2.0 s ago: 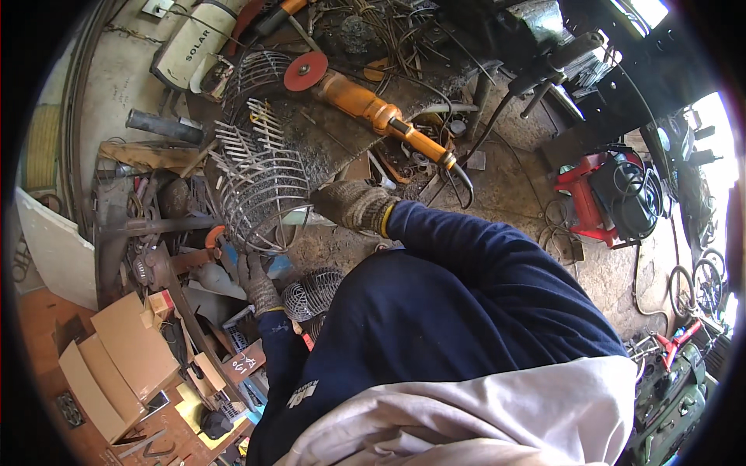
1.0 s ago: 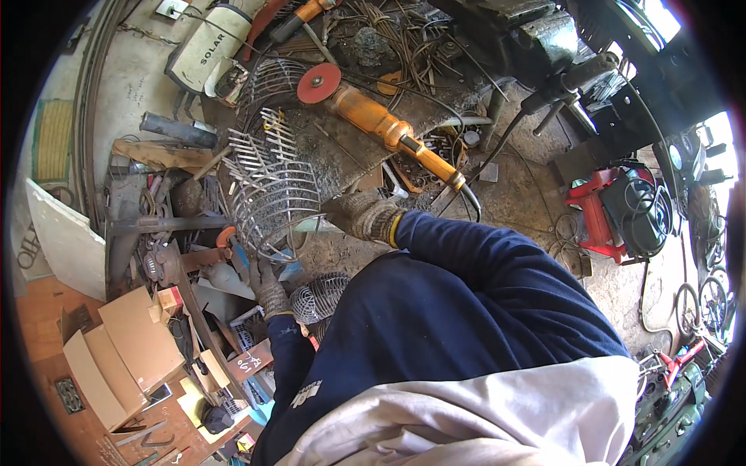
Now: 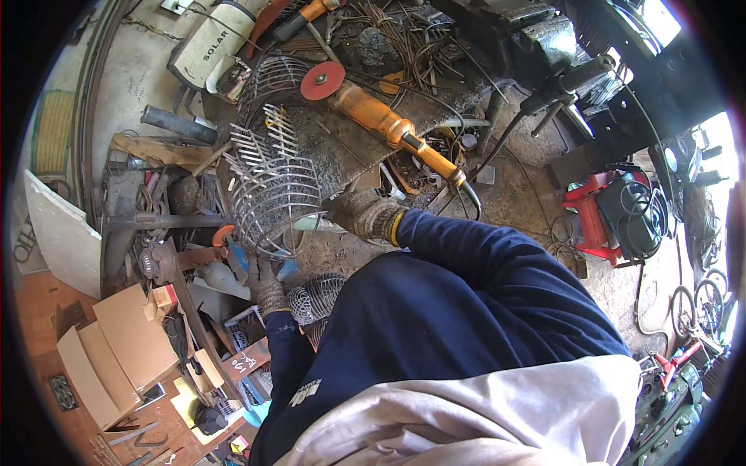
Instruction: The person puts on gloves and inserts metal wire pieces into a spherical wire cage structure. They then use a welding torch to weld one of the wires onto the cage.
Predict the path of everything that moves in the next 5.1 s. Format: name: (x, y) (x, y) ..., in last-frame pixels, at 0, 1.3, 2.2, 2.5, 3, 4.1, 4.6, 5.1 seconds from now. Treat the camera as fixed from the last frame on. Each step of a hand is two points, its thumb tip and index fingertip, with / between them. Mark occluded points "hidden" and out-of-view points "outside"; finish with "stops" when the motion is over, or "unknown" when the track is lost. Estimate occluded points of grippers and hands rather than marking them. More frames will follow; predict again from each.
right hand: (332, 216)/(329, 211) (337, 220)/(332, 209) (345, 221)/(343, 213) (352, 223)/(349, 213) (347, 219)/(342, 208) (332, 207)/(341, 199) (336, 206)/(347, 196) (339, 205)/(352, 193)

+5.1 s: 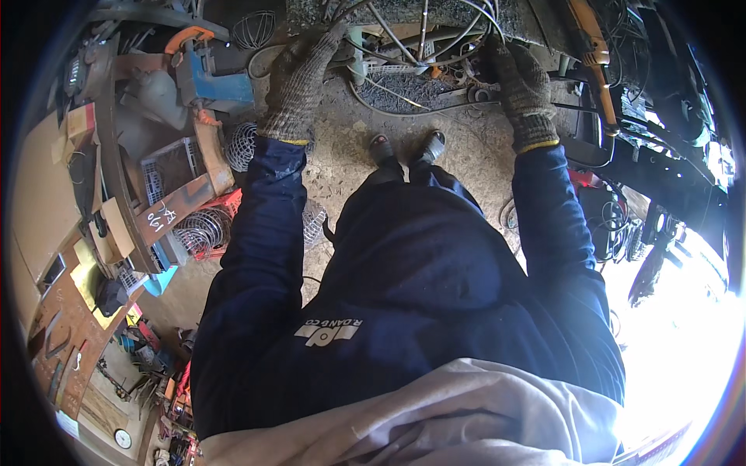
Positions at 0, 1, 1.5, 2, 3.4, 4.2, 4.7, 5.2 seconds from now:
curved metal rod: (420, 1) outside (417, 6) outside (423, 84) (440, 42) outside (417, 3)
left hand: (328, 43)/(329, 30) (331, 42)/(331, 31) (324, 51)/(323, 37) (327, 43)/(321, 34) (411, 5)/outside (353, 29)/outside (330, 46)/(334, 32) (329, 48)/(332, 33)
right hand: (497, 49)/(494, 46) (494, 50)/(487, 48) (495, 57)/(490, 51) (496, 45)/(489, 42) (500, 110)/(495, 97) (513, 86)/(508, 78) (494, 44)/(490, 40) (492, 53)/(492, 43)

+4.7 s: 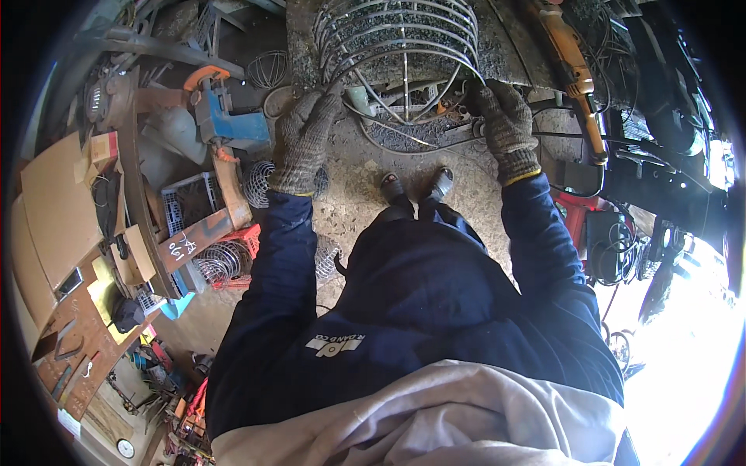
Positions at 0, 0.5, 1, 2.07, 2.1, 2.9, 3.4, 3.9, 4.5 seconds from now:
right hand: (479, 91)/(477, 86) (478, 99)/(479, 88) (479, 98)/(479, 87) (501, 97)/(488, 89) (496, 97)/(485, 89) (484, 101)/(482, 90) (482, 101)/(480, 90) (483, 97)/(477, 87) (502, 107)/(497, 94)

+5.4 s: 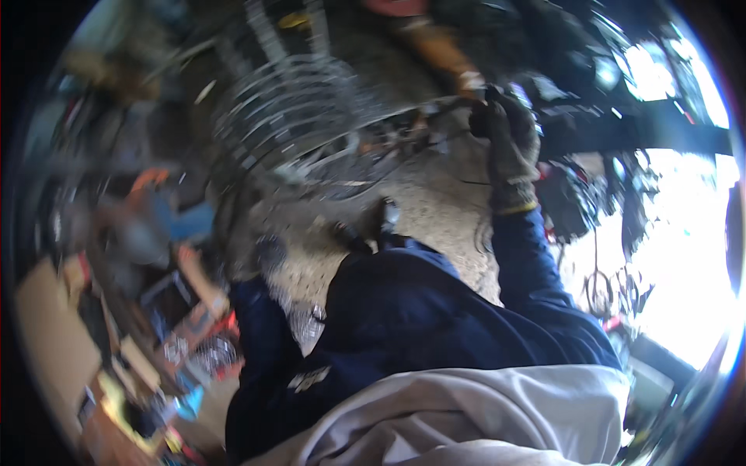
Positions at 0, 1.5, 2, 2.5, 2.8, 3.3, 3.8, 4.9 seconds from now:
curved metal rod: (297, 132) (298, 135) (296, 131) (293, 132) (291, 136) (294, 144) (260, 112) (256, 90)
welding electrode holder with cable: hidden (667, 178) (667, 191) (624, 198) (594, 178) (518, 140) (461, 136) (475, 285)
left hand: (249, 194)/(248, 180) (250, 189)/(253, 176) (250, 184)/(253, 175) (249, 185)/(254, 174) (254, 182)/(261, 172) (240, 201)/(247, 190) (236, 145)/(251, 153) unknown
right hand: (491, 105)/(492, 92) (641, 177)/(648, 161) (626, 208)/(649, 186) (579, 197)/(621, 174) (550, 173)/(605, 145) (521, 127)/(510, 90) (413, 111)/(427, 83) (430, 233)/(470, 244)

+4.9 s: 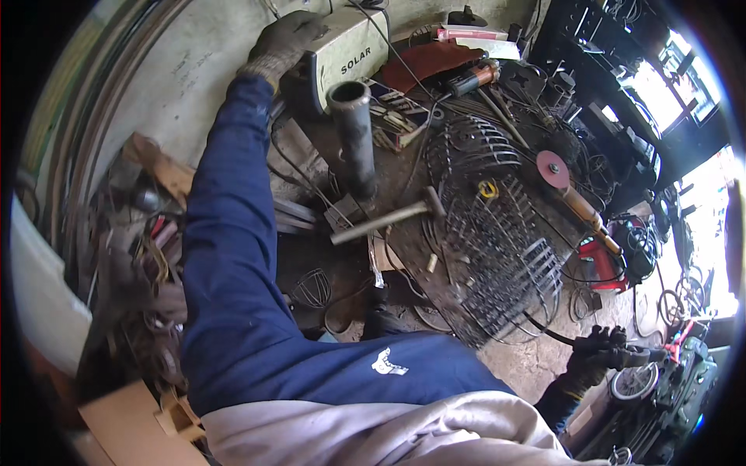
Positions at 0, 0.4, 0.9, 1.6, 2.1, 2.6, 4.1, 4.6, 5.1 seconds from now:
curved metal rod: (548, 285) (548, 285) (548, 285) (548, 285) (548, 285) hidden (531, 316) (506, 284) (495, 272)
welding electrode holder with cable: (624, 353) (601, 403) (565, 423) (577, 415) (609, 397) (647, 368) (612, 269) (611, 281) (610, 274)
left hand: (319, 24)/(318, 19) (404, 19)/(401, 10) (393, 27)/(386, 14) (439, 17)/(431, 12) (479, 85)/(479, 66) (598, 336)/(619, 309) (523, 390)/(519, 380) (488, 361)/(487, 348) (491, 349)/(483, 334)
right hand: (603, 335)/(619, 332) (595, 388)/(597, 379) (556, 408)/(563, 407) (567, 405)/(581, 399) (613, 395)/(614, 377) (640, 394)/(642, 369) (612, 291)/(614, 279) (614, 297)/(618, 288) (610, 292)/(613, 281)

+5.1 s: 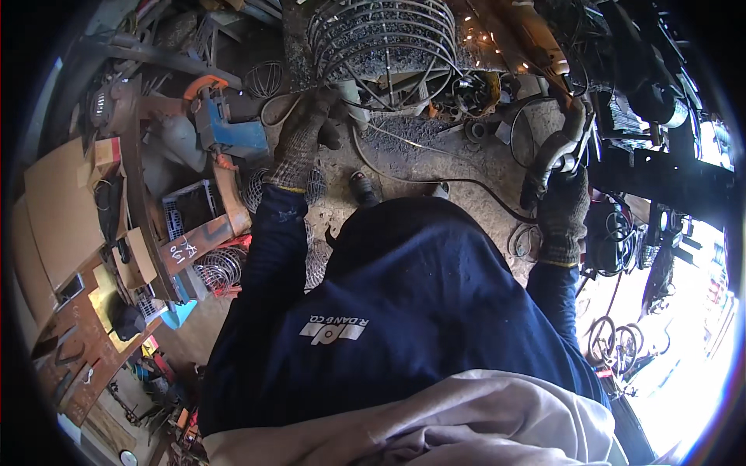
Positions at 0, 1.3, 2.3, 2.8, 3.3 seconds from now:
welding electrode holder with cable: (559, 146) (599, 190) (596, 161) (521, 90) (509, 91)
left hand: (323, 104)/(332, 93) (331, 103)/(332, 89) (319, 103)/(319, 90) stops
right hand: (550, 170)/(561, 162) (579, 169)/(615, 152) (569, 151)/(577, 133) (480, 88)/(473, 76) (472, 85)/(467, 80)

